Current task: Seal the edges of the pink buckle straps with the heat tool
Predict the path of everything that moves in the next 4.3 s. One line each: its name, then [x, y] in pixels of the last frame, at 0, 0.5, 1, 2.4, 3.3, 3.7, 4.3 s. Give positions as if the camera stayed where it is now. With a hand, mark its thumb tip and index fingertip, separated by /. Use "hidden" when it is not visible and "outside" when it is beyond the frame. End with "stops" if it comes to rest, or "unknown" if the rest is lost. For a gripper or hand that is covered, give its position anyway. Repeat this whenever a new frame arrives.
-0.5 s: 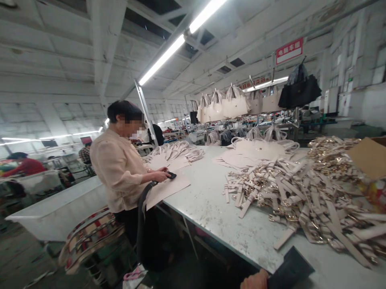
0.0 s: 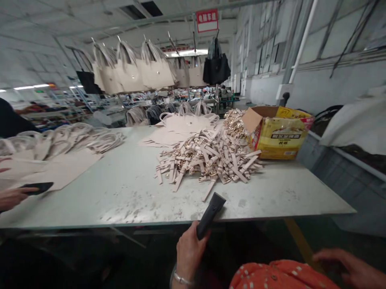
black handheld heat tool: [210, 215] [209, 218] [207, 217] [221, 215] [225, 214] [221, 211] [218, 209]
pink buckle strap: hidden hidden [252, 164] [250, 200] stops
left hand: [205, 232]/[203, 231] [206, 232]/[203, 233] [204, 229]/[203, 228] [216, 225]/[210, 224] [219, 223]/[214, 225] [216, 218]/[211, 219] [214, 217]/[208, 218]
right hand: [322, 272]/[314, 262] [252, 179]/[245, 177] [245, 173]/[241, 171] [246, 204]/[244, 202] [250, 203]/[244, 203] stops

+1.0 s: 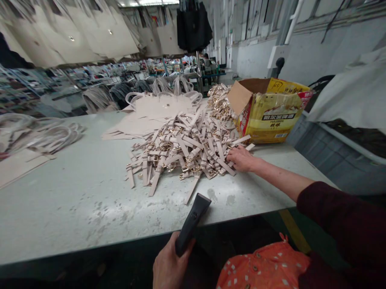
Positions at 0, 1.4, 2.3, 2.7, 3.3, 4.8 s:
black handheld heat tool: [192, 224] [208, 221] [212, 219] [208, 216] [204, 215] [207, 203]
pink buckle strap: [241, 154] [240, 198] [239, 199] [239, 198] [239, 198] [243, 197]
left hand: [188, 241]/[187, 237] [202, 238]/[195, 235] [204, 234]/[199, 235] [201, 229]/[196, 229] [199, 229]/[192, 229] [204, 217]/[195, 218]
right hand: [234, 165]/[230, 163] [236, 203]/[234, 201] [241, 202]/[234, 202] [240, 202]/[235, 200] [240, 201]/[234, 198] [249, 201]/[232, 182]

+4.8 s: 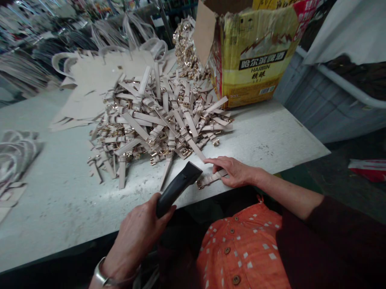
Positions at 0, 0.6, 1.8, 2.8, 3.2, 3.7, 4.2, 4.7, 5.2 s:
black handheld heat tool: [177, 189] [194, 189] [175, 207] [188, 207] [187, 192] [195, 195] [175, 211] [190, 202] [178, 208]
pink buckle strap: [217, 176] [221, 173] [214, 186] [219, 181] [217, 183] [221, 180] [218, 185] [218, 180] [230, 163]
left hand: [173, 207]/[164, 208] [183, 207]/[178, 206] [169, 229]/[163, 232] [180, 228]/[176, 228] [183, 214]/[176, 215] [189, 216]/[185, 214] [170, 233]/[167, 234] [183, 222]/[180, 220] [170, 227]/[169, 226]
right hand: [225, 178]/[204, 162] [225, 178]/[205, 163] [216, 185]/[215, 189] [220, 186]/[212, 177] [220, 187]/[212, 175] [220, 185]/[215, 184] [218, 182]/[218, 184] [217, 179]/[217, 181] [235, 164]/[229, 161]

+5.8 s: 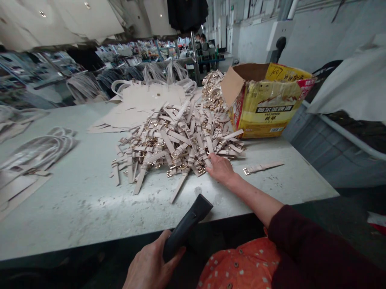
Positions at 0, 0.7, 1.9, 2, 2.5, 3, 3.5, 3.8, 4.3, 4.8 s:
black handheld heat tool: [186, 226] [182, 226] [194, 213] [194, 212] [188, 217] [188, 207] [206, 215] [207, 214] [207, 206] [190, 209]
pink buckle strap: [209, 164] [223, 197] [225, 199] [225, 199] [226, 199] [224, 201] [227, 196] [229, 197] [228, 193] [224, 197]
left hand: [178, 247]/[177, 245] [176, 247]/[174, 244] [183, 232]/[178, 230] [185, 232]/[180, 229] [178, 235]/[174, 234] [182, 225]/[175, 225] [187, 232]/[187, 230] [188, 233]/[188, 229] [193, 225]/[189, 223] [181, 226]/[175, 226]
right hand: [207, 167]/[209, 159] [227, 200]/[221, 193] [223, 201]/[216, 201] [223, 201]/[216, 201] [228, 202]/[222, 199] [229, 201]/[222, 200] [229, 199]/[218, 187] [229, 198]/[218, 186] [231, 197]/[218, 185] [227, 200]/[222, 197]

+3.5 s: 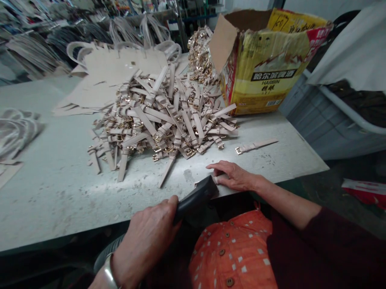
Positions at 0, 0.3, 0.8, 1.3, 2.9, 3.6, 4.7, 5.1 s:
black handheld heat tool: [194, 198] [196, 198] [196, 190] [178, 193] [168, 210] [184, 200] [173, 206] [169, 208]
pink buckle strap: [217, 178] [219, 179] [218, 175] [214, 179] [212, 190] [217, 185] [262, 144] [262, 144]
pink buckle strap: [216, 138] [216, 138] [216, 138] [216, 138] [216, 138] [216, 138] [218, 141] [208, 152]
left hand: [175, 217]/[175, 215] [175, 218]/[176, 213] [181, 209]/[178, 207] [168, 212]/[163, 211] [162, 234]/[157, 234] [176, 223]/[172, 221] unknown
right hand: [219, 181]/[207, 169] [219, 179]/[207, 169] [221, 178]/[207, 168] [217, 182]/[212, 180] [215, 192]/[204, 190] [216, 191]/[210, 179] [227, 150]/[222, 145] [209, 167]/[209, 164]

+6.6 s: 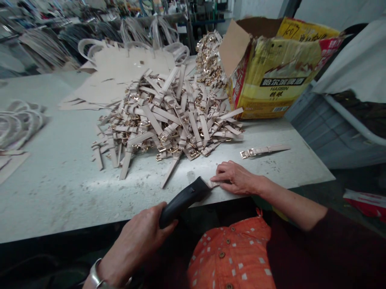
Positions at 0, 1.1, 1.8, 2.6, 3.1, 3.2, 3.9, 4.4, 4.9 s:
black handheld heat tool: [183, 201] [196, 197] [178, 190] [176, 195] [183, 202] [184, 203] [192, 199] [180, 198] [175, 205]
pink buckle strap: [220, 181] [227, 179] [223, 180] [221, 180] [222, 185] [223, 185] [226, 182] [229, 180] [264, 147]
left hand: [174, 221]/[170, 220] [179, 214]/[177, 212] [170, 207]/[164, 206] [167, 213]/[162, 215] unknown
right hand: [221, 184]/[213, 183] [228, 183]/[212, 166] [230, 182]/[212, 165] [223, 182]/[219, 180] [224, 190]/[222, 192] [223, 189]/[222, 192] [223, 188]/[222, 183] [230, 182]/[224, 177] [269, 149]/[261, 144]

